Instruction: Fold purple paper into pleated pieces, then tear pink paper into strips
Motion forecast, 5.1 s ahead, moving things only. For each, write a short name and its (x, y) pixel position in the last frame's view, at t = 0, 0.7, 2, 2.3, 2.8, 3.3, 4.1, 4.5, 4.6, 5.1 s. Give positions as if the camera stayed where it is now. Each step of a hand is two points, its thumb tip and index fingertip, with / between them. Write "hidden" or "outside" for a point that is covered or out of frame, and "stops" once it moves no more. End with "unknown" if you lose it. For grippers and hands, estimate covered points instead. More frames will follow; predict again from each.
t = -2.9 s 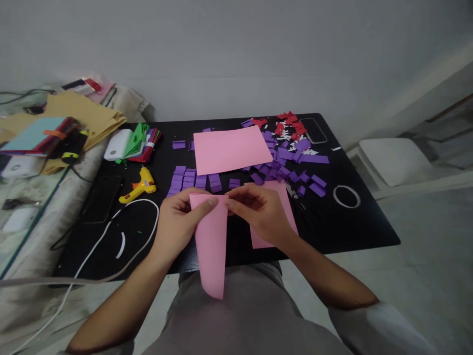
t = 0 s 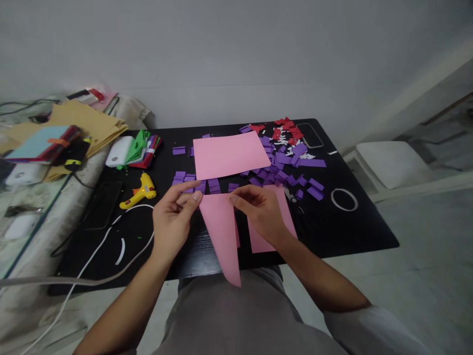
creased pink paper sheet: (223, 233) (218, 239) (224, 223) (231, 218) (225, 231) (227, 237) (231, 245) (237, 245) (239, 245) (245, 241)
left hand: (201, 193)/(200, 183) (210, 197)/(209, 205) (222, 209)/(221, 210) (212, 200)/(207, 197) (220, 207)/(216, 203) (217, 204)/(214, 197) (214, 209)/(213, 197) (215, 217)/(214, 205) (214, 219)/(213, 207) (218, 220)/(217, 211)
right hand: (228, 196)/(230, 198) (231, 196)/(234, 198) (232, 227)/(228, 203) (224, 213)/(230, 210) (219, 202)/(223, 195) (215, 196)/(222, 192) (216, 200)/(225, 191) (215, 211)/(221, 187) stops

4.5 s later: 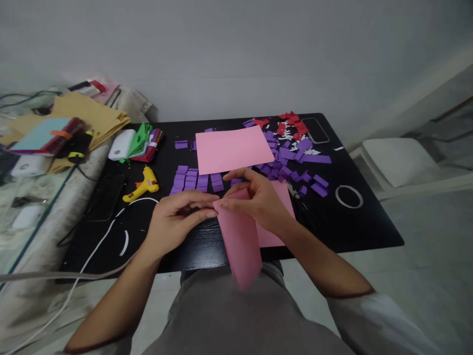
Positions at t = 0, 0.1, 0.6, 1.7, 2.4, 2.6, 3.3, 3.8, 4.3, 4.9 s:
creased pink paper sheet: (240, 240) (242, 240) (248, 235) (241, 223) (240, 229) (239, 230) (223, 231) (221, 239) (225, 250) (223, 252)
left hand: (218, 211)/(217, 199) (217, 213)/(216, 201) (221, 214)/(220, 205) (217, 203)/(216, 210) (207, 202)/(207, 209) (205, 207)/(204, 213) (199, 207)/(196, 215) (194, 223)/(191, 233) (215, 271)/(222, 261) (212, 274)/(221, 264)
right hand: (218, 205)/(224, 181) (218, 205)/(224, 179) (220, 207)/(226, 180) (232, 196)/(235, 181) (229, 199)/(234, 203) (226, 201)/(232, 207) (225, 225)/(233, 227) (243, 219)/(244, 216) (237, 269)/(230, 263) (238, 267)/(231, 264)

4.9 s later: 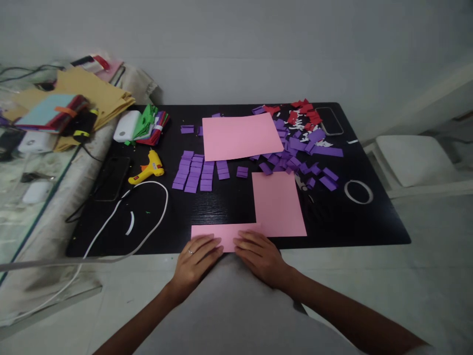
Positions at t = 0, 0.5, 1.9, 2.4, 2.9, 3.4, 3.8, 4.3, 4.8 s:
creased pink paper sheet: (226, 238) (227, 238) (223, 228) (220, 228) (217, 229) (216, 229) (217, 228) (225, 228) (224, 227)
left hand: (214, 258)/(224, 249) (222, 251)/(221, 248) (224, 237)/(226, 223) (205, 233)/(210, 216) (188, 227)/(190, 216) (206, 220)/(207, 221) (206, 220)/(206, 222) (206, 220)/(206, 222) (210, 219)/(210, 220)
right hand: (240, 253)/(233, 250) (232, 256)/(236, 250) (236, 236)/(229, 224) (237, 236)/(229, 225) (235, 232)/(229, 227) (212, 215)/(213, 218) (222, 213)/(224, 217) (249, 210)/(250, 214) (251, 210)/(251, 215)

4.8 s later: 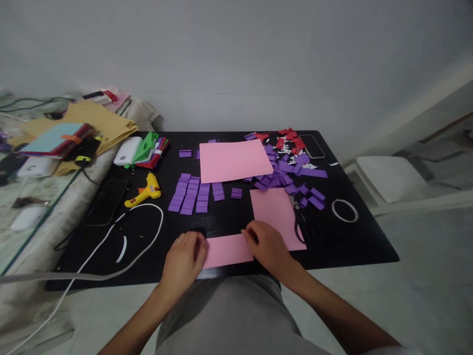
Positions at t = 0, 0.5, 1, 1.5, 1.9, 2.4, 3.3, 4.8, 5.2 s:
left hand: (206, 241)/(206, 243) (227, 233)/(222, 242) (202, 237)/(196, 248) (180, 241)/(174, 256) (189, 243)/(181, 256) (193, 244)/(185, 256) (194, 245)/(185, 257) (206, 258)/(209, 246) (212, 260)/(213, 244)
right hand: (247, 231)/(247, 237) (238, 236)/(236, 243) (240, 236)/(236, 243) (240, 237)/(236, 244) (225, 238)/(223, 243) (225, 235)/(228, 240) (253, 232)/(256, 239) (221, 262)/(218, 258) (224, 263)/(219, 252)

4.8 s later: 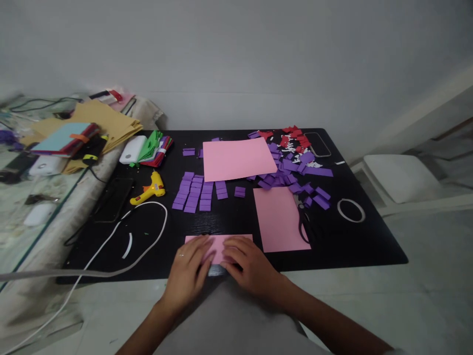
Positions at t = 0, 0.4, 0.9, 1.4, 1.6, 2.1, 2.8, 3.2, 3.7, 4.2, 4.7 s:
creased pink paper sheet: (219, 248) (219, 249) (219, 248) (219, 261) (221, 267) (256, 139) (227, 137) (241, 146) (241, 144) (240, 154) (239, 160)
left hand: (209, 256)/(212, 244) (214, 258)/(215, 242) (200, 258)/(201, 241) (177, 244)/(173, 242) (182, 245)/(184, 240) (197, 169)/(197, 154) (229, 142)/(218, 132) (236, 150)/(231, 137) (237, 150)/(229, 133) (253, 168)/(243, 142) (251, 169)/(247, 142)
right hand: (223, 260)/(221, 257) (226, 261)/(221, 251) (236, 260)/(231, 243) (239, 274)/(233, 254) (247, 272)/(238, 265) (269, 165)/(267, 172) (234, 149)/(234, 144) (253, 138)/(253, 133) (252, 137)/(252, 129) (243, 152)/(246, 138) (254, 138)/(260, 135)

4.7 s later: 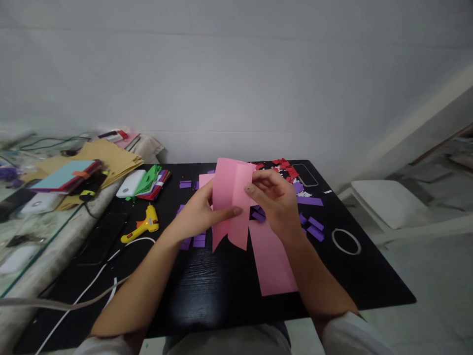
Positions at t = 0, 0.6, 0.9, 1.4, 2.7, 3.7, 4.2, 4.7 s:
creased pink paper sheet: (232, 200) (243, 208) (234, 211) (235, 218) (237, 233) (240, 221) (236, 211) (232, 238)
left hand: (244, 208)/(239, 182) (224, 185)/(222, 180) (226, 185)/(224, 187) (228, 186)/(225, 188) (226, 196)/(218, 178) (219, 185)/(214, 176) (215, 188)/(217, 179) (224, 195)/(224, 187)
right hand: (244, 185)/(250, 179) (241, 184)/(246, 176) (232, 192)/(237, 193) (227, 197)/(229, 200) (226, 211)/(210, 195) (229, 205)/(221, 182) (232, 207)/(231, 174) (232, 197)/(239, 188)

